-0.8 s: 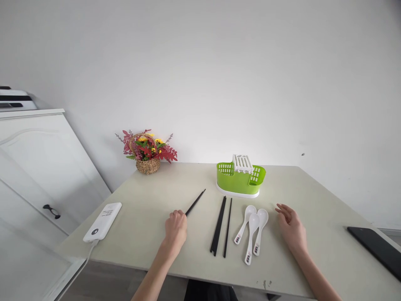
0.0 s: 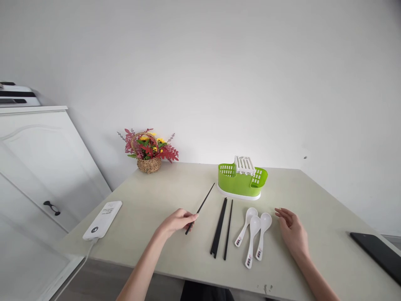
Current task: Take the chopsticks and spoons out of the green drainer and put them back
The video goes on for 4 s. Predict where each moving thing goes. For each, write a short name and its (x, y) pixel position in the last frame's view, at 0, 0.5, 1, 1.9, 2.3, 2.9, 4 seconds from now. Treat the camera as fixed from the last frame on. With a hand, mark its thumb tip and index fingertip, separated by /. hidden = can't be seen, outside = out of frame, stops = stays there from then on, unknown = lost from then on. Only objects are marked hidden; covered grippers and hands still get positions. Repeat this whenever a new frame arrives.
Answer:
pair of black chopsticks: (200, 209) (212, 203) (210, 205) (206, 206) (216, 178) (231, 161) (234, 166)
left hand: (202, 216)/(193, 226) (210, 218)/(209, 226) (207, 222)/(206, 225) (205, 222)/(204, 226) (203, 226)/(201, 218) (199, 225)/(201, 221) (199, 224)/(201, 227)
right hand: (281, 219)/(281, 211) (226, 202)/(225, 196) (204, 200)/(206, 206) (205, 187)/(209, 195) (226, 155)/(229, 163) (233, 141)/(237, 147) (232, 163)/(238, 159)

